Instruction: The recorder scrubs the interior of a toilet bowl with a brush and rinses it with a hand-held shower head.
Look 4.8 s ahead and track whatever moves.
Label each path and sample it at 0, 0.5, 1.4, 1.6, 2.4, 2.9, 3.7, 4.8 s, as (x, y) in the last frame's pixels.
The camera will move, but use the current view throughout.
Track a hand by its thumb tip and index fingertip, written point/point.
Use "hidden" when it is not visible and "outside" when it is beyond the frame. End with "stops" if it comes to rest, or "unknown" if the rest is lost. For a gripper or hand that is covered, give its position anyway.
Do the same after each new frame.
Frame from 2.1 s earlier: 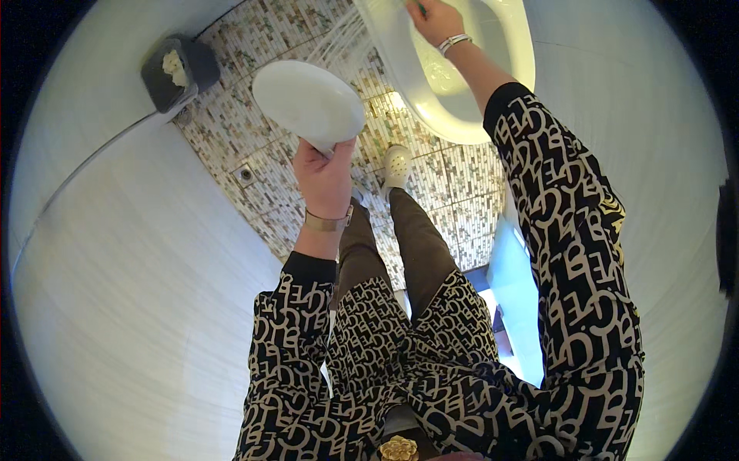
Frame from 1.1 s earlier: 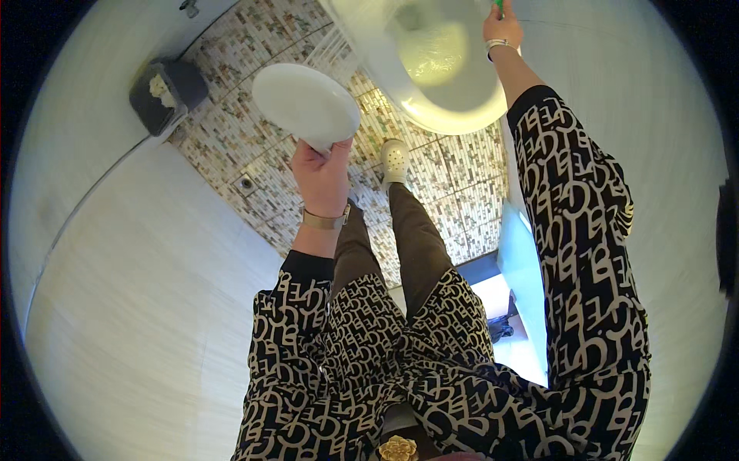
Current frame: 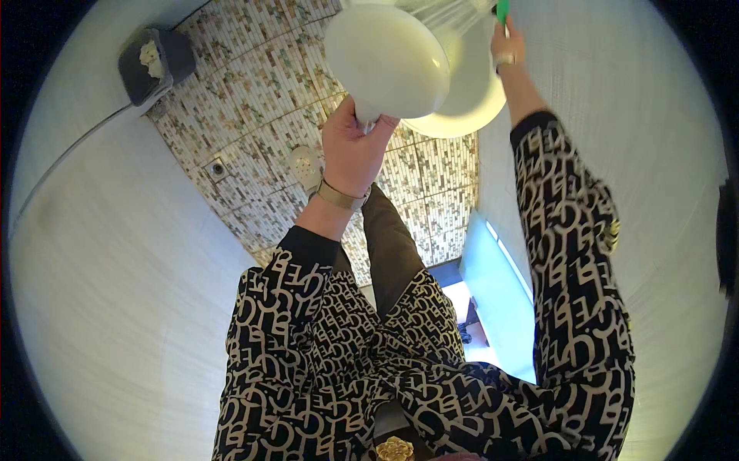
white round hand-held shower head: (387, 62) (355, 99) (383, 130) (388, 134) (332, 158) (266, 131) (270, 112) (284, 110)
green scrub brush with black bristles: (502, 9) outside (461, 99) (480, 71) (436, 117) (378, 87) outside (371, 0)
left hand: (390, 110)/(380, 99) (365, 141)/(356, 126) (390, 166)/(382, 151) (383, 172)/(375, 156) (339, 191)/(335, 179) (290, 162)/(284, 152) (288, 147)/(278, 133) (292, 149)/(286, 134)
right hand: (491, 24)/(502, 21) (492, 24)/(487, 8) (490, 111)/(479, 92) (498, 94)/(489, 77) (431, 141)/(439, 125) (375, 105)/(387, 91) (383, 20)/(381, 4) (377, 25)/(381, 12)

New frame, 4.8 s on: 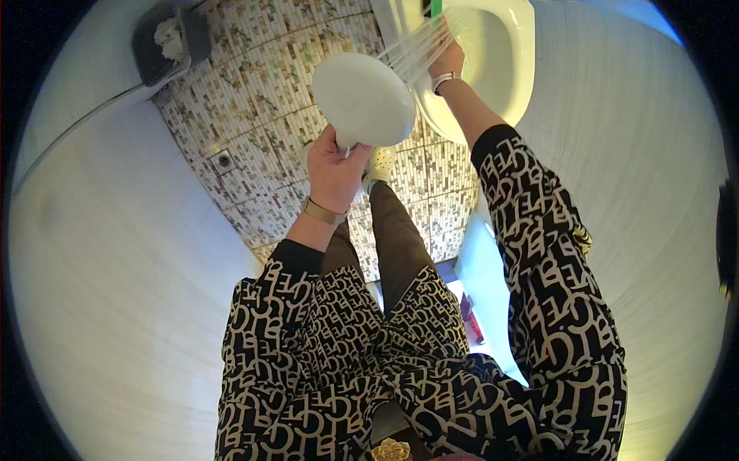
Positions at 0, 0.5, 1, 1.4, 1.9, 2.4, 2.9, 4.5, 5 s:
white round hand-held shower head: (364, 99) (376, 97) (365, 101) (395, 106) (413, 125) (392, 127) (368, 129) (318, 153) (317, 147)
green scrub brush with black bristles: (434, 8) (468, 45) (439, 61) (443, 82) (504, 57) (490, 117) (432, 74) hidden (515, 173)
white toilet lid: hidden hidden hidden hidden hidden hidden hidden outside (489, 59)
left hand: (368, 139)/(361, 123) (393, 133)/(384, 121) (385, 137)/(374, 126) (411, 142)/(403, 130) (420, 161)/(412, 146) (401, 164)/(389, 151) (381, 162)/(374, 152) (338, 190)/(332, 174) (334, 183)/(327, 169)
right hand: (437, 33)/(440, 21) (462, 60)/(464, 56) (437, 85)/(438, 71) (444, 109)/(447, 92) (527, 74)/(511, 56) (499, 145)/(494, 126) (428, 109)/(441, 90) unknown

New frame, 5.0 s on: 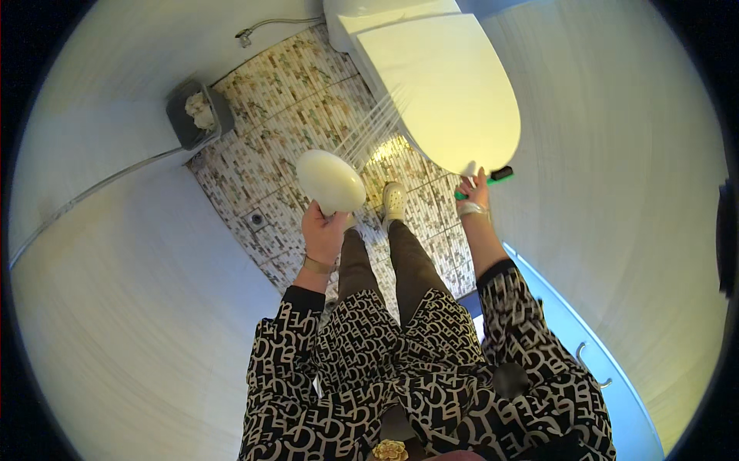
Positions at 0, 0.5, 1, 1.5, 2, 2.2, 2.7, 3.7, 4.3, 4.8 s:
white round hand-held shower head: (330, 181) (396, 174) (411, 155) (379, 121) (353, 135) (355, 129) (341, 141) (321, 169) (322, 175) (368, 194)
green scrub brush with black bristles: (497, 176) (439, 145) (471, 103) (470, 46) (477, 36) (448, 40) (458, 46) (401, 103) (397, 125) (419, 152)
left hand: (346, 204)/(340, 196) (403, 198)/(396, 187) (424, 178)/(418, 171) (407, 141)/(403, 143) (384, 150)/(378, 152) (389, 141)/(386, 146) (375, 154)/(373, 163) (340, 191)/(333, 184) (333, 201)/(329, 192) (370, 219)/(364, 209)
right hand: (484, 168)/(473, 172) (445, 169)/(447, 164) (472, 125)/(476, 120) (461, 46)/(461, 50) (471, 45)/(476, 54) (447, 50)/(452, 52) (455, 57)/(457, 58) (416, 122)/(418, 110) (414, 140)/(411, 128) (440, 165)/(436, 150)

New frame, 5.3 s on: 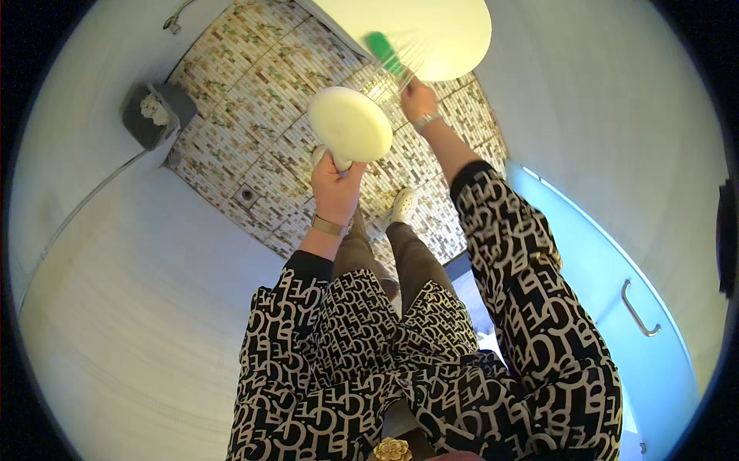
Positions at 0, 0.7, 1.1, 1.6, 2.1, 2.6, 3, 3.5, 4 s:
white round hand-held shower head: (350, 124) (338, 94) (238, 59) (200, 31) (266, 11) outside (257, 31) (198, 48) (144, 86)
green scrub brush with black bristles: (385, 53) (428, 63) (373, 3) outside outside outside outside outside hidden
left hand: (366, 155)/(357, 148) (353, 123)/(347, 116) (277, 76)/(277, 82) (235, 45)/(234, 59) (300, 36)/(291, 29) (314, 10)/(302, 3) (283, 48)/(275, 44) (223, 64)/(218, 59) (165, 102)/(162, 94)
right hand: (401, 81)/(404, 70) (429, 88)/(436, 81) (385, 25)/(392, 26) (423, 11)/(426, 15) outside outside outside outside unknown

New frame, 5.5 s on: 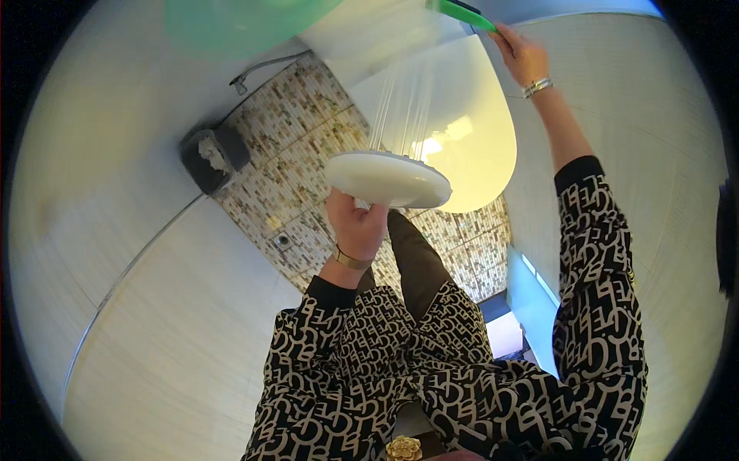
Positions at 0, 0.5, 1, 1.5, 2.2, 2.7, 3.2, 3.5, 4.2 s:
white round hand-held shower head: (387, 180) (365, 194) (406, 148) (430, 124) (409, 142) (363, 155) (352, 158) (349, 175) (296, 163)
green scrub brush with black bristles: (464, 14) (455, 8) outside outside outside outside outside outside hidden
translucent green basin with dark cloth: (248, 17) (248, 17) (248, 17) (248, 17) (248, 17) (248, 17) (248, 17) outside outside
left hand: (383, 189)/(373, 171) (378, 182)/(368, 174) (400, 160)/(391, 138) (416, 143)/(403, 122) (392, 166)/(382, 145) (362, 171)/(352, 158) (356, 174)/(345, 159) (349, 189)/(339, 174) (305, 182)/(292, 167)
right hand: (491, 38)/(493, 29) (442, 22)/(429, 27) outside/(517, 4) outside outside (455, 7)/(442, 7) outside/(465, 18) outside outside

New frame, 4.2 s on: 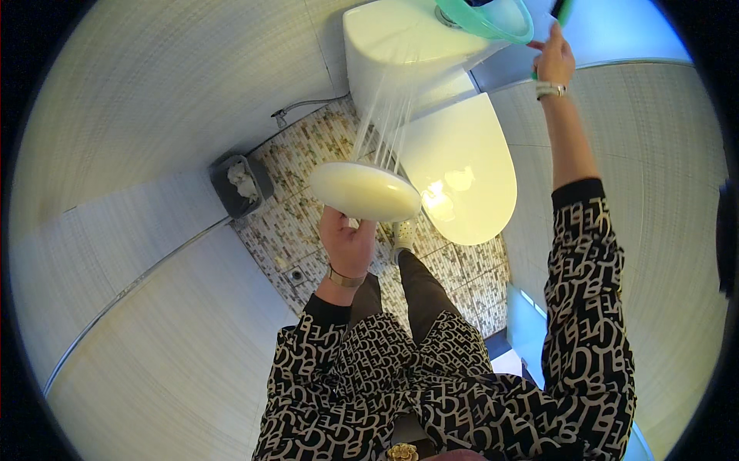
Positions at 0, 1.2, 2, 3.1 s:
white round hand-held shower head: (365, 191) (319, 204) (348, 199) (388, 191)
green scrub brush with black bristles: (561, 12) (419, 43) (404, 28) (480, 94)
translucent green basin with dark cloth: (487, 14) (472, 9) (395, 22) hidden
left hand: (371, 208)/(362, 194) (328, 223)/(318, 210) (347, 219)/(341, 208) (396, 208)/(387, 198)
right hand: (546, 27)/(544, 43) (425, 83)/(444, 58) (408, 61)/(429, 46) (488, 111)/(484, 107)

